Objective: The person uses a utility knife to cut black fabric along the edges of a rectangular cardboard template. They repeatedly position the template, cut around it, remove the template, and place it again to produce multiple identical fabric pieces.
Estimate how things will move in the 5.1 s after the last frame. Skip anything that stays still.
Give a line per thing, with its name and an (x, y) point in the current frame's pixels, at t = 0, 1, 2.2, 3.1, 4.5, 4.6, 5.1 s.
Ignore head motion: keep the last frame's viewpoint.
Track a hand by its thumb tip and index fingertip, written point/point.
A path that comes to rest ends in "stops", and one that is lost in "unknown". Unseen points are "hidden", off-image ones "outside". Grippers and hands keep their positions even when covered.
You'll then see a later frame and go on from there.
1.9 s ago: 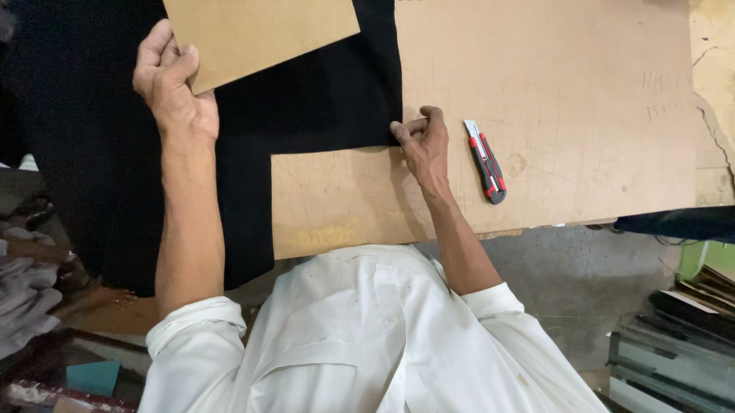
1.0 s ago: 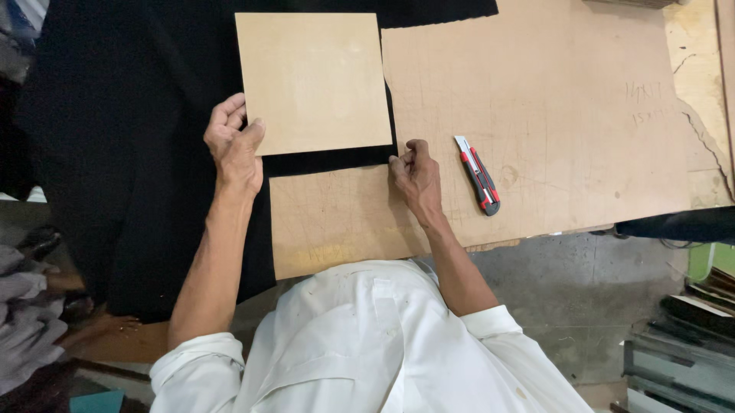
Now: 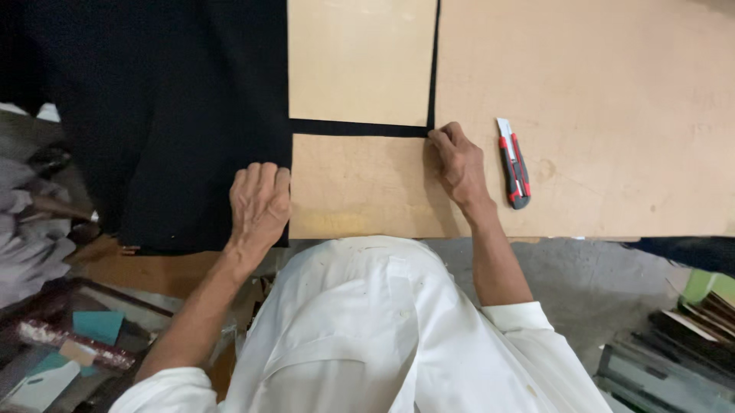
red and black utility knife: (513, 164) (513, 164) (513, 164) (528, 161) (313, 14) (304, 10) outside
large black fabric sheet: (172, 115) (195, 82) stops
left hand: (282, 178)/(282, 176) (286, 115)/(290, 96) (288, 112)/(287, 93) (254, 67)/(247, 30) (286, 20)/outside (294, 20)/outside (286, 59)/outside
right hand: (437, 147)/(431, 133) (443, 129)/(447, 111) (430, 132)/(436, 112) (509, 171)/(531, 165) (319, 49)/(335, 13) (313, 46)/(328, 6) (303, 41)/outside

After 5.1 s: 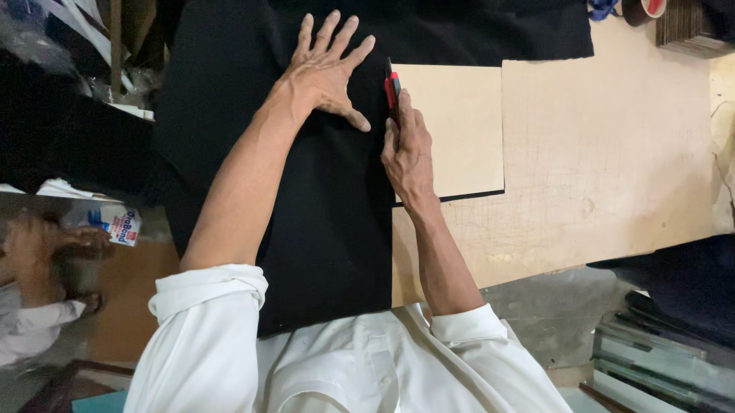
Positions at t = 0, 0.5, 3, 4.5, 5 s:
red and black utility knife: (393, 94) (387, 86) (518, 111) (398, 46) (399, 48)
left hand: (366, 136)/(370, 37) (368, 137)/(372, 34) (373, 67)/(370, 45) (384, 75)/(351, 20) (386, 78)/(349, 20)
right hand: (393, 124)/(406, 88) (389, 116)/(399, 80) (513, 132)/(518, 102) (422, 49)/(401, 26) (430, 55)/(410, 30)

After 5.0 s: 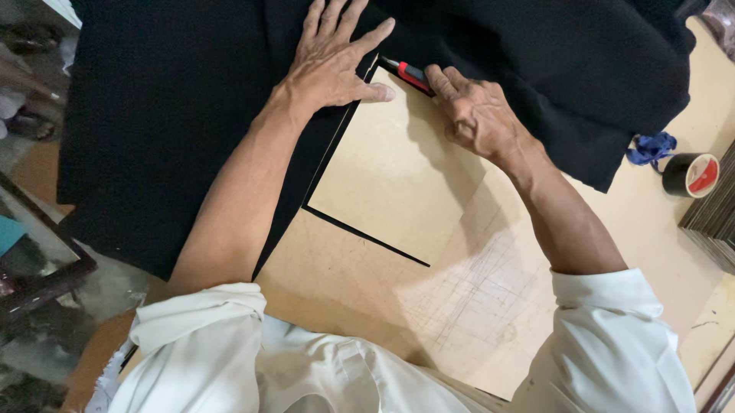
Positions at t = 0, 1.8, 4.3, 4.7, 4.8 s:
square cardboard template: (400, 168) (400, 168) (476, 325) (470, 284) (479, 283)
red and black utility knife: (411, 76) (568, 228) stops
left hand: (393, 98)/(390, 24) (391, 109)/(386, 54) outside (609, 163)/(608, 144) (533, 142)/(533, 121)
right hand: (441, 101)/(434, 66) (503, 254)/(526, 237) (492, 329)/(488, 317) (506, 324)/(506, 319) (513, 324)/(513, 320)

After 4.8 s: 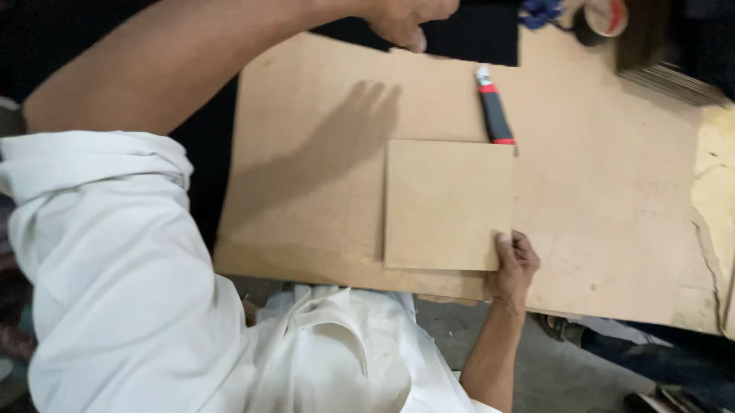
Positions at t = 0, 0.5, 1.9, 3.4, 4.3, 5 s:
square cardboard template: (449, 205) (434, 178) (472, 213) stops
large black fabric sheet: (69, 40) (69, 40) (69, 40) (69, 40) (69, 40) (127, 193)
left hand: (411, 34)/(407, 19) (163, 114)/(149, 105) outside (142, 190)/(124, 178) (171, 260)/(155, 243) unknown
right hand: (501, 236)/(500, 232) (487, 228)/(482, 225) (511, 104)/(537, 95) (337, 207)/(334, 185) (293, 132)/(308, 111) (140, 103)/(157, 102)

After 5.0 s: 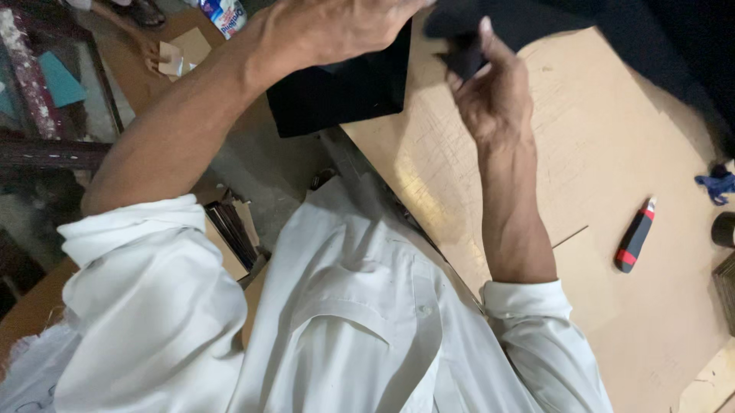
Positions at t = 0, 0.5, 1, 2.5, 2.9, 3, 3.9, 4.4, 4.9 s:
square cardboard template: (571, 293) (571, 293) (571, 293) (571, 293) (571, 293) (571, 293) (581, 273) (507, 186) (506, 187)
large black fabric sheet: (379, 69) outside (455, 9) (475, 137) (371, 101) stops

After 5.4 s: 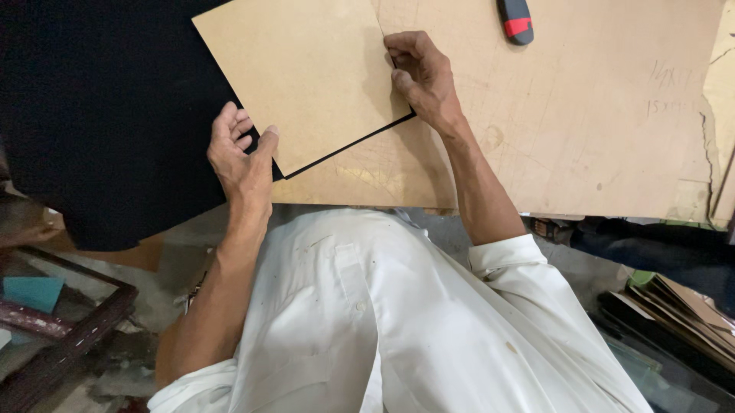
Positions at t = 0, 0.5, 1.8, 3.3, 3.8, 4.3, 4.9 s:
red and black utility knife: (514, 15) (514, 15) (376, 19) (259, 42) (275, 69) (303, 133) (341, 196)
left hand: (274, 131)/(234, 102) (268, 130)/(230, 104) (243, 121)/(194, 15) (269, 121)/(222, 1) (269, 114)/outside (266, 106)/(224, 81) (264, 110)/(225, 74)
right hand: (403, 78)/(391, 44) (396, 76)/(386, 46) (387, 49)/(398, 3) (288, 82)/(273, 33) (301, 108)/(290, 63) (329, 169)/(315, 130) (367, 225)/(361, 191)

